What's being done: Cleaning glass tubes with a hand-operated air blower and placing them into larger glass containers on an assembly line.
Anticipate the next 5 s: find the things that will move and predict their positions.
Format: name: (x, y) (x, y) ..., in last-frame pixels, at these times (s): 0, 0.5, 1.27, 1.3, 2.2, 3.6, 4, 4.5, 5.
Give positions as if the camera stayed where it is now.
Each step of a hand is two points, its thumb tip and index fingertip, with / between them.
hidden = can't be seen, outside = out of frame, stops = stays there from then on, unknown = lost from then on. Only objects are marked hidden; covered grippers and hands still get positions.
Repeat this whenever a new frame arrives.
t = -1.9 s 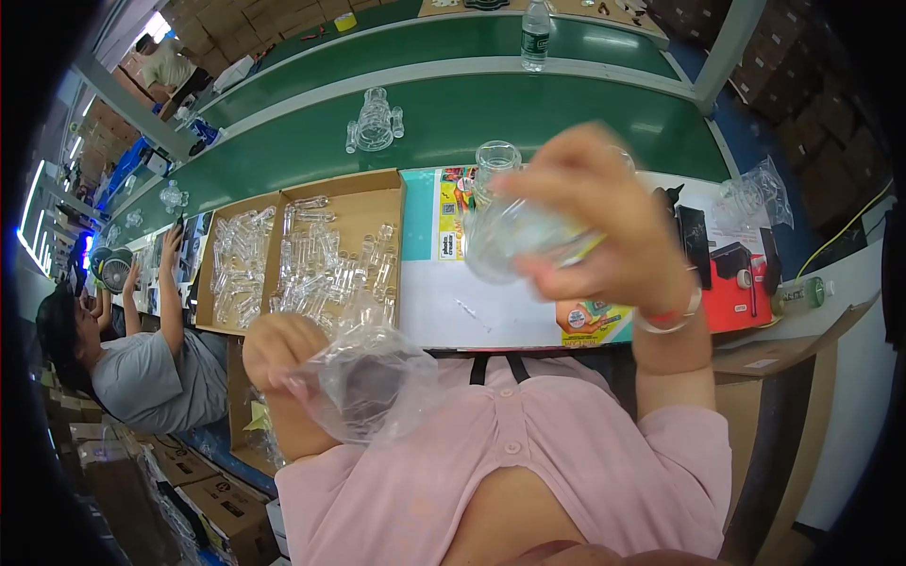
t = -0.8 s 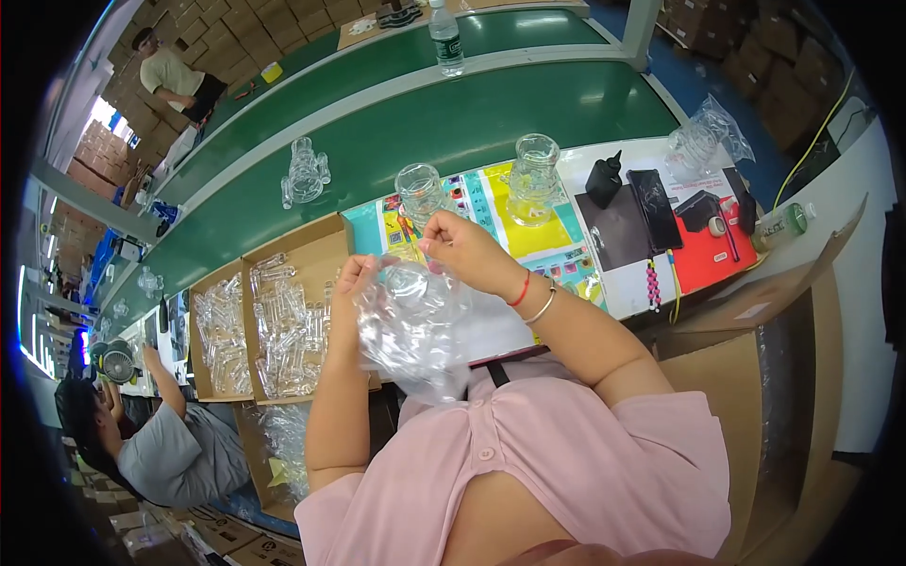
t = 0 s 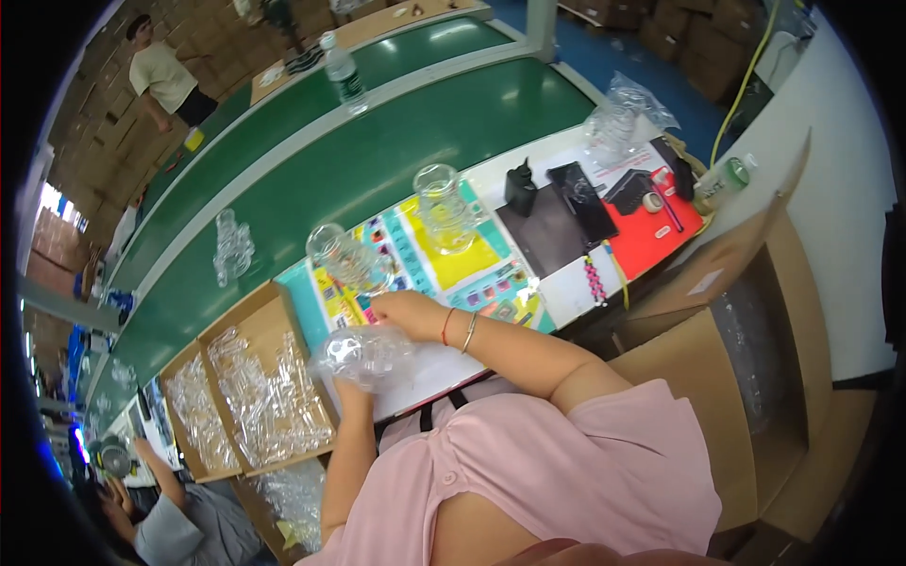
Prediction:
clear ribbed glass vessel: (367, 354) (352, 356) (651, 13) (653, 17) (631, 105) stops
clear plastic bag: (364, 357) (348, 358) (652, 6) (656, 9) (635, 97) stops
black squeeze bottle with nozzle: (520, 190) (520, 190) (520, 190) (520, 190) (520, 190) (542, 171) (568, 177) (456, 257) (424, 310)
clear glass tube: hidden hidden hidden hidden hidden (212, 432) (258, 406) (390, 341) (346, 374)
left hand: (365, 352)/(364, 340) (377, 345)/(369, 332) (378, 354)/(367, 342) (377, 355)/(367, 343) (376, 360)/(367, 348) (222, 430)/(214, 428) (256, 402)/(244, 393) (396, 359)/(385, 347) (349, 401)/(330, 379)
right hand: (384, 321)/(384, 317) (364, 381)/(327, 337) outside (640, 1)/(683, 2) (650, 71)/(663, 62) (519, 182)/(545, 171) (541, 175)/(556, 171) (437, 282)/(453, 242) (424, 350)/(422, 301)

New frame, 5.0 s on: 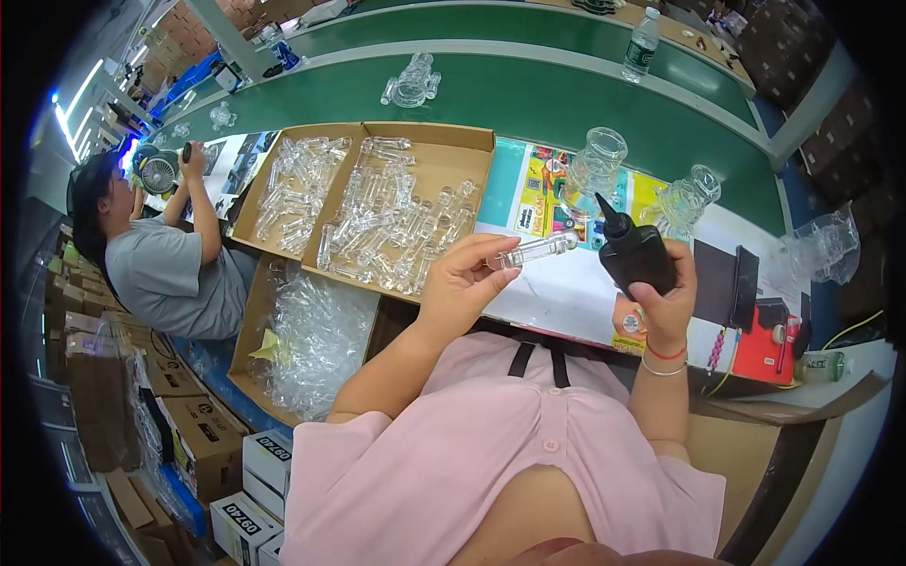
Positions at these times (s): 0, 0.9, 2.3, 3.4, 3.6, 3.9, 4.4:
black squeeze bottle with nozzle: (636, 256) (691, 246) (662, 286) (651, 369) (645, 369) (642, 368) (658, 348)
clear glass tube: (534, 250) (563, 255) (566, 256) (544, 313) (548, 323) (539, 304) (538, 291)
left hand: (512, 276)/(515, 244) (539, 295)/(519, 265) (538, 299)/(519, 273) (537, 323)/(518, 263) (535, 323)/(521, 267) (534, 320)/(514, 268) (533, 312)/(510, 268)
right hand: (626, 284)/(645, 248) (742, 238)/(720, 194) (687, 291)/(679, 237) (640, 427)/(691, 345) (631, 431)/(683, 351) (623, 429)/(678, 354) (659, 408)/(690, 316)

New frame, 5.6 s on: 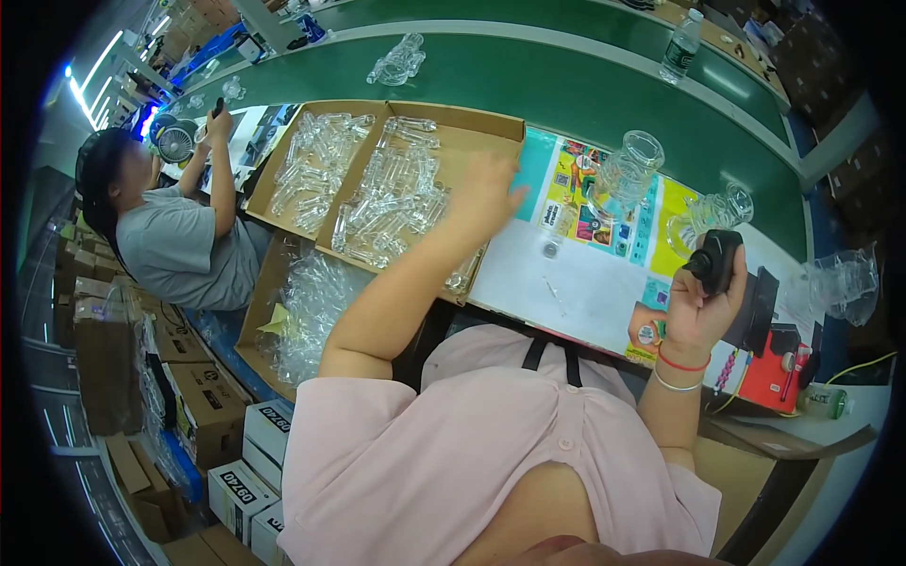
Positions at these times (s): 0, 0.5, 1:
black squeeze bottle with nozzle: (715, 260) (711, 259) (712, 280)
clear glass tube: hidden (445, 159) (598, 261)
left hand: (521, 192)/(509, 165) (442, 172)/(426, 156) (573, 286)/(569, 244)
right hand: (741, 252)/(727, 241) (741, 251)/(724, 231) (760, 285)/(733, 241)

